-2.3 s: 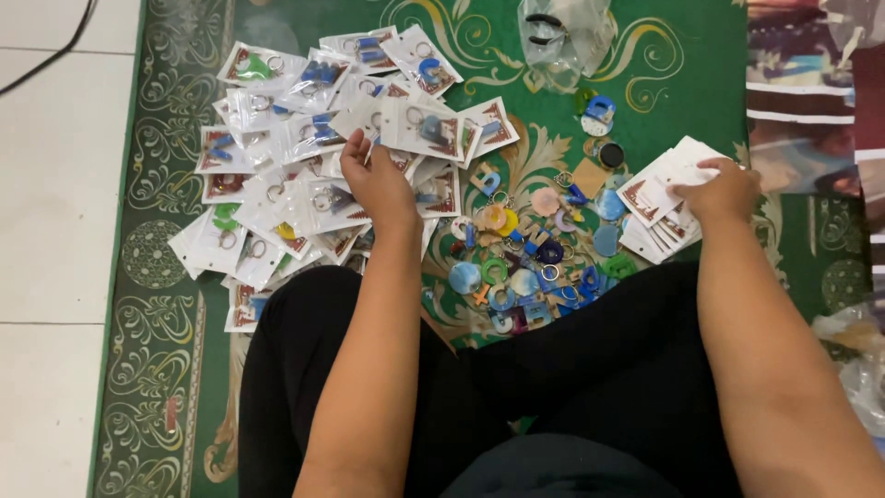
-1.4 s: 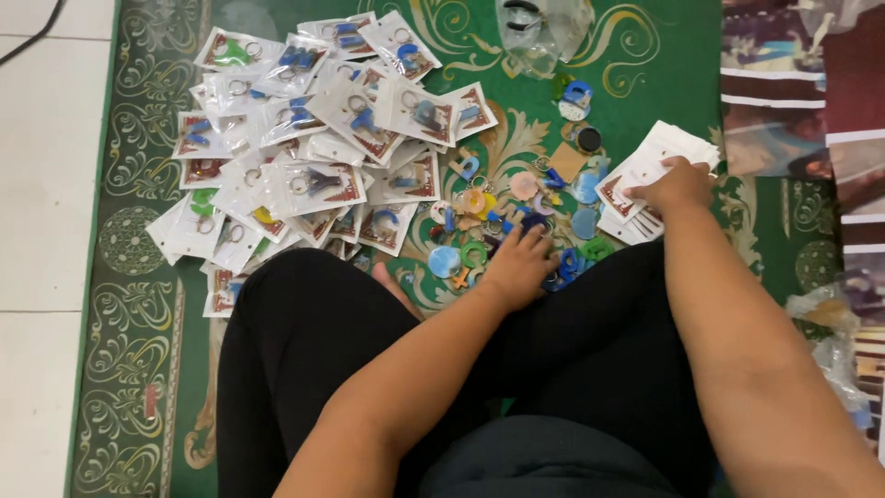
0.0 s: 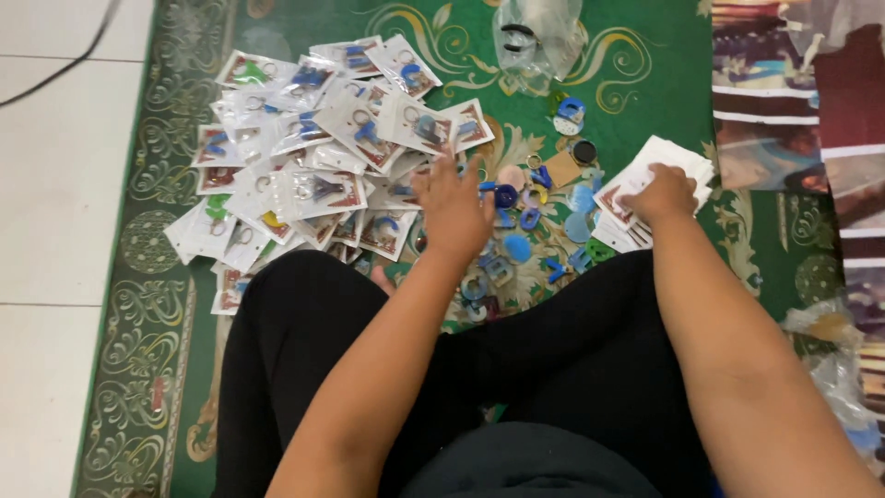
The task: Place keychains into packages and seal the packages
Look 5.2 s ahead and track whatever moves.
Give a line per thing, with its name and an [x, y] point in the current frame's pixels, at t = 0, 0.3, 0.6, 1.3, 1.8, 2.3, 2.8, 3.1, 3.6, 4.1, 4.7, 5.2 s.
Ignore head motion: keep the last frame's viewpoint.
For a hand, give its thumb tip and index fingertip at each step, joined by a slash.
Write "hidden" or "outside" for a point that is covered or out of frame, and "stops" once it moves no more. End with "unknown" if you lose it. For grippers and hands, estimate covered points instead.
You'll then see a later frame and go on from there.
white zip package with red print: [646, 181] [642, 184] [639, 188] [590, 151] [585, 145] [485, 172] [475, 169] [473, 175] [449, 179] [483, 200] [447, 166] [443, 164]
left hand: [491, 197]/[477, 159] [468, 210]/[440, 181] [510, 307]/[490, 306] [516, 471]/[526, 464] [518, 470]/[525, 457] [489, 194]/[476, 191] [481, 184]/[484, 190] [483, 188]/[476, 208] [474, 193]/[464, 216] [489, 235]/[489, 164] [473, 174]/[427, 142] [470, 175]/[425, 141]
right hand: [624, 198]/[652, 168] [619, 205]/[655, 176] [622, 214]/[666, 187] [631, 151]/[630, 153] [622, 147]/[623, 147] [499, 184]/[503, 181] [483, 197]/[487, 190] [488, 189]/[491, 182] [487, 198]/[477, 202] [496, 206]/[480, 202] [513, 210]/[506, 202] [517, 239]/[514, 237]

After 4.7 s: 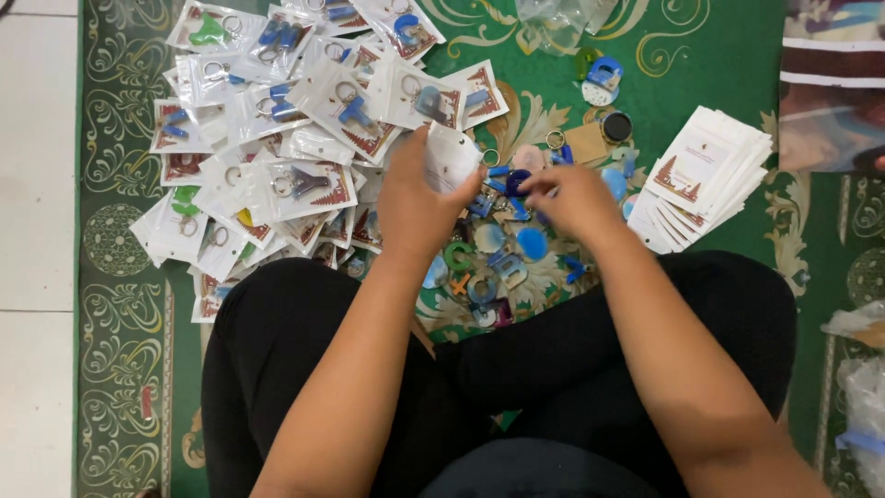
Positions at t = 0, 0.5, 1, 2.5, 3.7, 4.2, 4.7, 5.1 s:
white zip package with red print: [449, 160] [445, 157] [449, 157] [456, 167] [480, 177] [494, 193] stops
blue letter V keychain: [499, 181] [499, 181] [499, 181] [501, 177] [555, 114] [505, 188] [488, 196] [485, 201]
left hand: [481, 172]/[425, 128] [478, 171]/[422, 126] [482, 173]/[428, 128] [488, 183]/[442, 142] [507, 201]/[471, 138] [513, 226]/[497, 151] stops
right hand: [527, 204]/[520, 193] [531, 234]/[527, 230] [524, 208]/[522, 206] [522, 189]/[528, 177] [561, 104]/[563, 88] [511, 191]/[510, 169] [508, 182]/[500, 179] [516, 196]/[499, 182]

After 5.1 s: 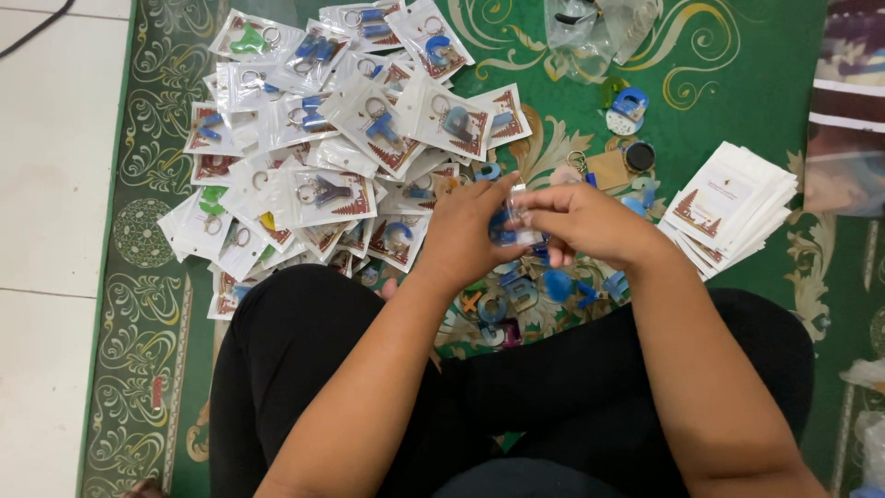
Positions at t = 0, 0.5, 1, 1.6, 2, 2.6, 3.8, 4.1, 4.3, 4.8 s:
white zip package with red print: [513, 217] [511, 217] [502, 187] [509, 187] [508, 185] [507, 164] [508, 220] [507, 217] [509, 215] [514, 212]
blue letter V keychain: [503, 223] [502, 222] [497, 193] [507, 192] [500, 188] [498, 173] [509, 232] [508, 229] [511, 227] [515, 225]
left hand: [523, 250]/[518, 176] [524, 251]/[517, 178] [522, 209]/[456, 123] [448, 167]/[466, 165] [457, 173]/[473, 170] [486, 169]/[474, 155] [505, 190]/[499, 188] [501, 178]/[501, 183] [500, 172]/[504, 179] [495, 179]/[505, 188]
right hand: [534, 220]/[518, 205] [528, 228]/[510, 214] [551, 189]/[515, 172] [568, 193]/[535, 172] [572, 197]/[518, 166] [596, 159]/[571, 136] [524, 197]/[535, 194] [532, 190]/[542, 190] [535, 188]/[544, 190] [541, 192]/[553, 192]

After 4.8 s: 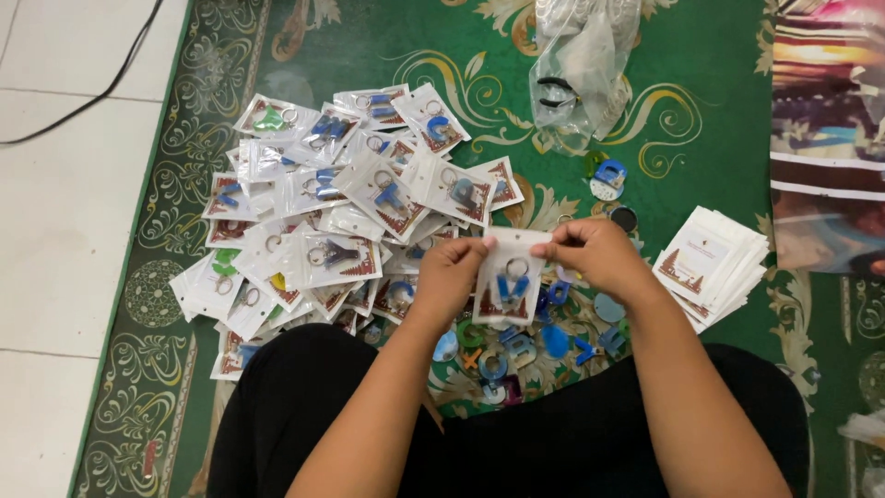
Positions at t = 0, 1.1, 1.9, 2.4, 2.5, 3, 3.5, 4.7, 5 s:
white zip package with red print: [510, 275] [491, 137] stops
blue letter V keychain: [512, 288] [485, 135] stops
white zip package with red print: [704, 255] [702, 258] [712, 262] [581, 228] [531, 239] [511, 244] [529, 247] [501, 249] [516, 259]
left hand: [492, 246]/[501, 254] [450, 228]/[455, 238] [452, 233]/[449, 250] [512, 253]/[509, 248] [494, 254]/[496, 238] [518, 266]/[497, 264] [529, 271]/[515, 268] [508, 274]/[495, 293] [538, 297]/[510, 241]
right hand: [535, 257]/[545, 256] [668, 254]/[692, 218] [727, 261]/[762, 252] [603, 244]/[604, 246] [566, 247]/[559, 251] [532, 264]/[538, 259] [523, 274]/[521, 267] [524, 274]/[506, 269] [543, 267]/[524, 256]

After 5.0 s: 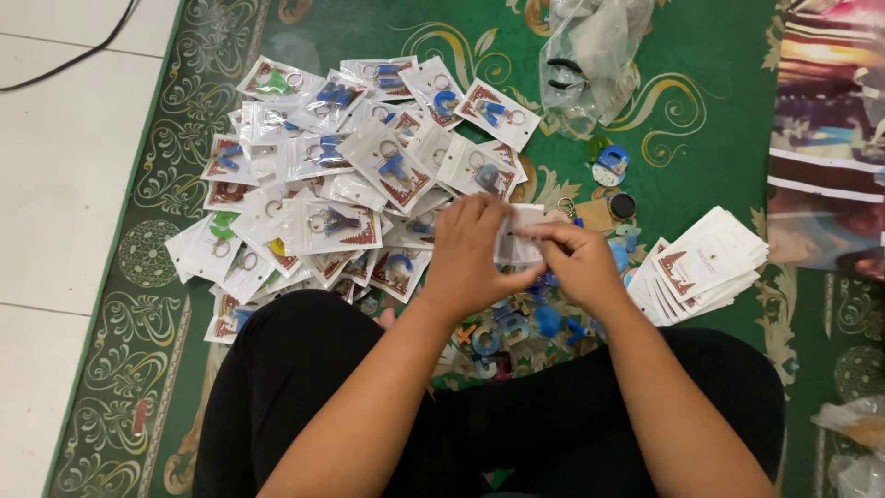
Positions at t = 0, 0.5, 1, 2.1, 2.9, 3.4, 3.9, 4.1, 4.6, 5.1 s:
white zip package with red print: [516, 235] [521, 251] [524, 265] [464, 188] [453, 189] [476, 205] [492, 220] [492, 227] [503, 238] [503, 236]
blue letter M keychain: hidden hidden hidden hidden [530, 227] [564, 220] [537, 209] [530, 216] stops
left hand: [536, 272]/[512, 216] [512, 289]/[522, 214] [518, 302]/[529, 233] [483, 215]/[437, 166] [482, 207]/[429, 163] [494, 233]/[456, 189] [502, 250]/[484, 191] [503, 255]/[490, 197] [516, 268]/[500, 208] [514, 266]/[497, 204]
right hand: [542, 245]/[524, 234] [538, 258]/[529, 242] [528, 270]/[516, 265] [535, 232]/[536, 231] [545, 221]/[536, 225] [569, 235]/[563, 241] [556, 219]/[549, 213] [548, 220]/[544, 214] [546, 220]/[547, 216] [541, 220]/[545, 216]

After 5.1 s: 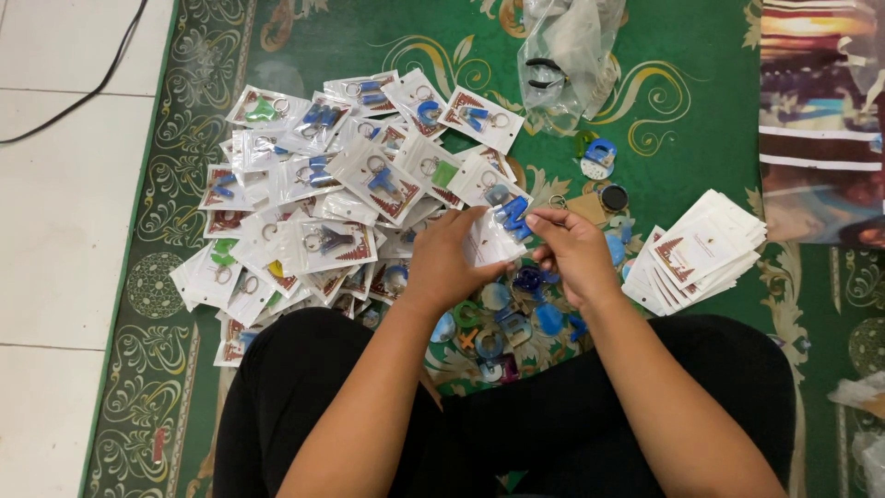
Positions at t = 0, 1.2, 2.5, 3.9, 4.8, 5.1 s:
blue letter M keychain: [513, 217] [505, 231] [512, 243] [501, 237] [494, 229] [492, 245]
right hand: [530, 220]/[535, 216] [510, 237]/[511, 228] [520, 234]/[519, 220] [520, 240]/[517, 225] [522, 218]/[521, 242] [516, 231]/[521, 263]

